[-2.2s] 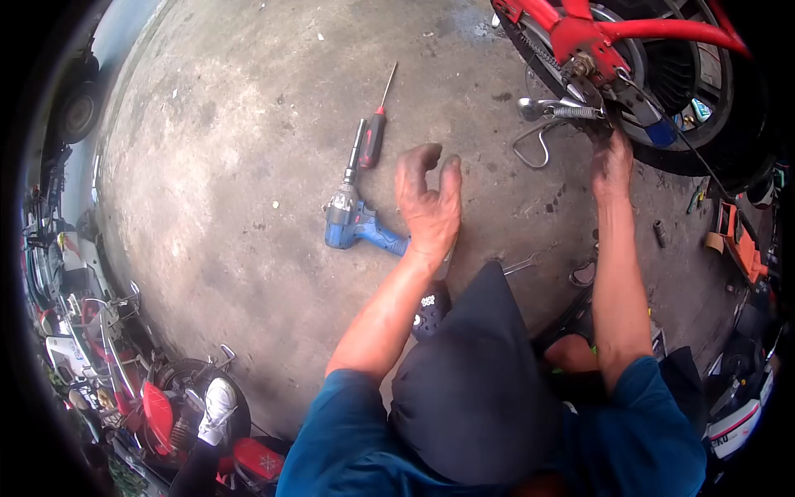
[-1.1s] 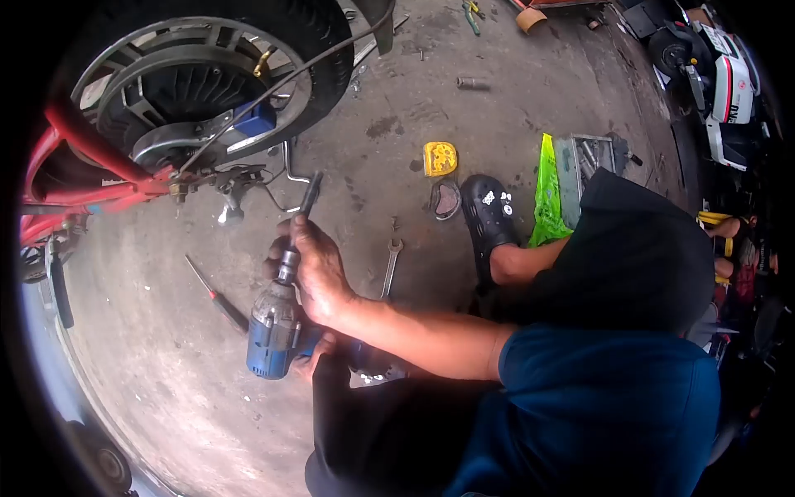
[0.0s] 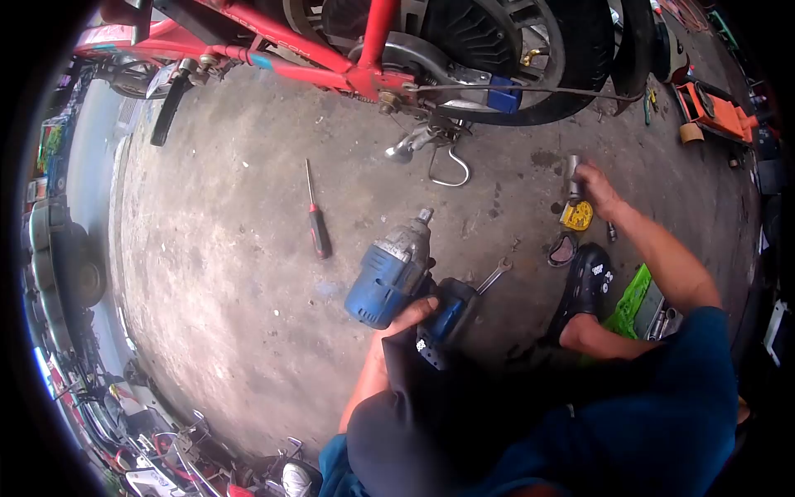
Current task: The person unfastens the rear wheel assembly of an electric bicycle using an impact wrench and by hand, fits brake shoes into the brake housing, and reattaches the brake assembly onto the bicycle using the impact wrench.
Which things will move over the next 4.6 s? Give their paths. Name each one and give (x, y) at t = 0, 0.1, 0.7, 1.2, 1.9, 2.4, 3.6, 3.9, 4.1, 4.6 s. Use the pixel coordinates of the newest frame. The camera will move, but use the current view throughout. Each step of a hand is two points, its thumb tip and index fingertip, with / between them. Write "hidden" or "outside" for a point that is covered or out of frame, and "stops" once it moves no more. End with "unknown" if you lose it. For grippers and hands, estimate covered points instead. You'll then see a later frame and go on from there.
blue cordless impact wrench: (393, 278) (386, 282) (384, 308) (332, 278) (341, 250) (340, 237) (346, 236) (368, 280) (390, 282) (390, 279)
thick silver socket: (575, 175) (523, 200) (387, 223) (357, 169) (372, 144) (373, 131) (366, 134) (385, 204) (413, 217) (407, 220)
left hand: (434, 303)/(422, 264) (431, 307)/(421, 267) (395, 308)/(388, 284) (395, 280)/(391, 254) (408, 258)/(405, 235) (395, 250)/(381, 218) (403, 244)/(402, 228) (413, 297)/(424, 277) (418, 297)/(430, 275) (417, 290)/(426, 270)
right hand: (575, 170)/(565, 157) (531, 192)/(512, 185) (375, 193)/(374, 195) (348, 143)/(350, 144) (358, 123)/(355, 130) (361, 118)/(363, 120) (351, 119)/(354, 124) (366, 201)/(368, 205) (540, 167)/(555, 159) (482, 128)/(492, 110)

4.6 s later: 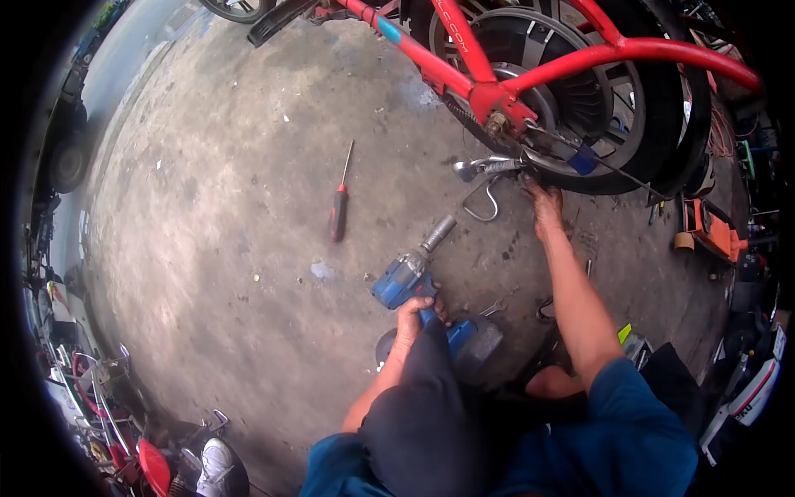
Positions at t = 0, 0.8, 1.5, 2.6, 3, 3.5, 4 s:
blue cordless impact wrench: (406, 282) (424, 291) (429, 266) (438, 292) (442, 293) (442, 293) (436, 292)
long thin socket: (588, 268) (588, 268) (588, 268) (588, 268) (588, 268) (602, 274) (519, 238)
thick silver socket: (439, 234) (470, 245) (614, 276) (593, 248) (596, 256) stops
left hand: (427, 300)/(438, 286) (449, 307)/(453, 296) (449, 288)/(454, 276) (454, 320)/(438, 318) (438, 324)/(426, 325) (436, 338)/(431, 321) (458, 317)/(454, 307)
right hand: (526, 179)/(536, 168) (486, 222)/(480, 228) (607, 277)/(623, 279) (588, 251)/(597, 246) (590, 261)/(602, 258) (592, 265)/(599, 262) (535, 202)/(527, 214)

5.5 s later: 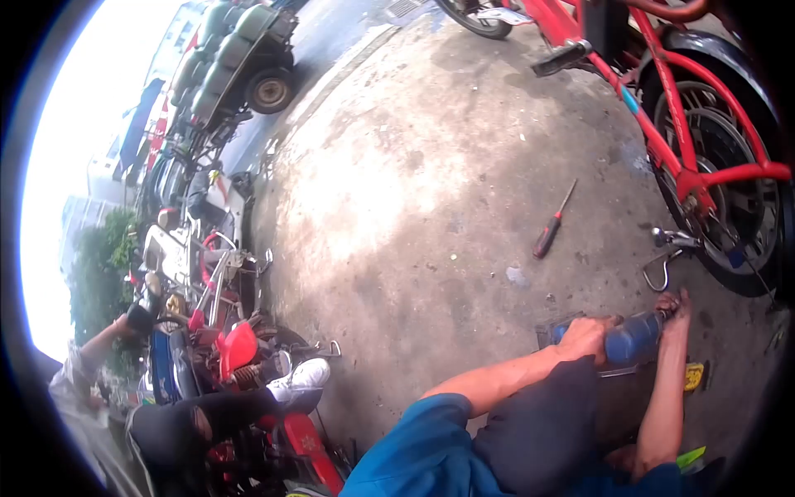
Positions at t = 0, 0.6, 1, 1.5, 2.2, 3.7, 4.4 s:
blue cordless impact wrench: (627, 340) (579, 331) (591, 353) (609, 313) (555, 286) (578, 333) (578, 333)
long thin socket: (667, 311) (636, 304) (615, 299) (643, 290) (595, 248) stops
left hand: (601, 349)/(616, 325) (554, 354)/(553, 342) (565, 345)/(571, 330) (611, 346)/(612, 332) (566, 304)/(571, 303) (675, 209)/(641, 155) (673, 202)/(649, 158)
right hand: (683, 286)/(678, 300) (615, 260)/(610, 272) (621, 271)/(620, 284) (671, 266)/(663, 289) (708, 265)/(704, 259) (700, 216)/(692, 210) (701, 223)/(690, 217)

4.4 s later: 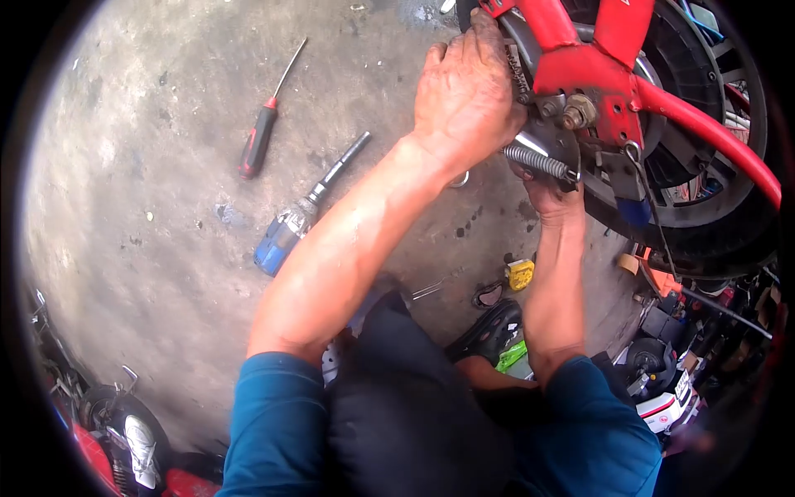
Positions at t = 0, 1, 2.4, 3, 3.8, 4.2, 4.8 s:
left hand: (516, 89)/(480, 6) (511, 105)/(483, 7) (510, 99)/(512, 17) (515, 97)/(519, 22) (517, 95)/(523, 21) (507, 91)/(512, 23) (487, 95)/(494, 25)
right hand: (557, 126)/(533, 110) (544, 120)/(535, 120) (537, 128)/(526, 107) (531, 130)/(519, 117) (548, 129)/(536, 114) (538, 114)/(526, 103) (545, 119)/(533, 125)

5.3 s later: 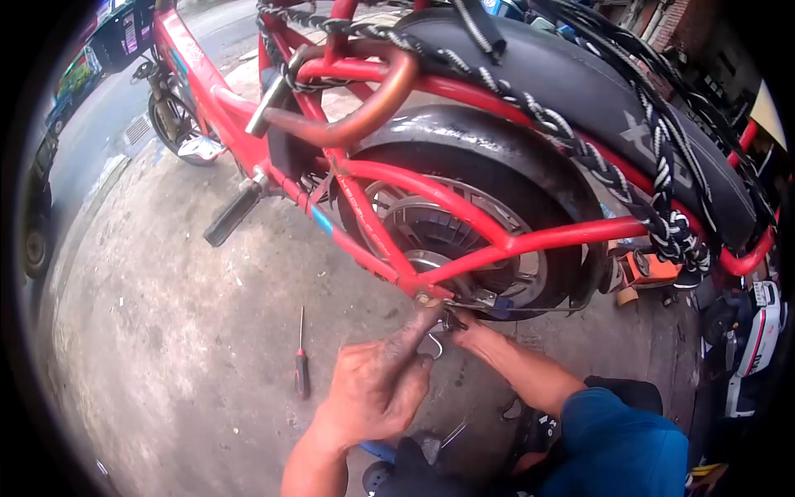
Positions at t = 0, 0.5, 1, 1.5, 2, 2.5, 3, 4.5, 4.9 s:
blue cordless impact wrench: (378, 455) (378, 455) (346, 430) (357, 406) (366, 401) (363, 399) (350, 424) (387, 436) (387, 436)
long thin socket: (402, 321) (402, 321) (351, 386) (386, 337) (396, 330) (396, 329) (361, 366) (373, 378) (373, 378)
left hand: (415, 360)/(434, 310) (359, 461)/(340, 456) (379, 433)/(369, 430) (390, 420)/(393, 399) (400, 413)/(400, 394) (398, 410)/(399, 398) (372, 431)/(380, 416) (262, 309)/(231, 314) unknown
right hand: (431, 295)/(425, 295) (434, 290)/(431, 297) (435, 289)/(429, 296) (435, 289)/(429, 296) (435, 288)/(431, 296) (434, 290)/(430, 298) (460, 352)/(463, 359) (547, 491)/(536, 456) unknown

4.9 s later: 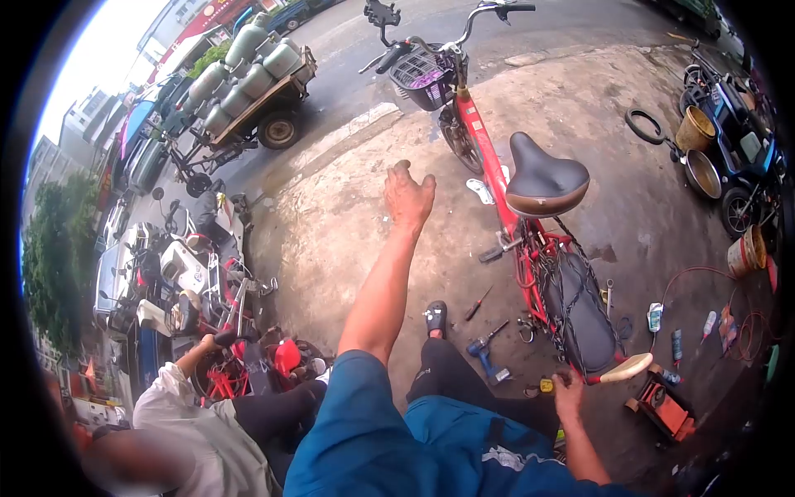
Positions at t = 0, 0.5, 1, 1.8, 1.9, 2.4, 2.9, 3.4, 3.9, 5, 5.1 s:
bicycle rear wheel with hub motor: (547, 315) (547, 315) (547, 315) (547, 315) (547, 315) (547, 315) (547, 315) (550, 296) (554, 296) hidden hidden
left hand: (428, 177)/(405, 162) (337, 45)/(363, 49) (383, 51)/(364, 38) (376, 55)/(370, 54) (377, 54)/(371, 56) (377, 53)/(370, 54) (422, 78)/(416, 80) (484, 123)/(479, 123) (491, 133)/(487, 133) (436, 164)/(435, 164) (443, 229)/(445, 229)
right hand: (554, 376)/(557, 371) (554, 231)/(523, 212) (541, 250)/(519, 229) (529, 295)/(521, 282) (525, 297)/(517, 285) (498, 307)/(490, 302) (513, 276)/(514, 276) (530, 285)/(535, 277) (534, 296)/(538, 288) (497, 331)/(499, 333) (505, 337)/(506, 339)

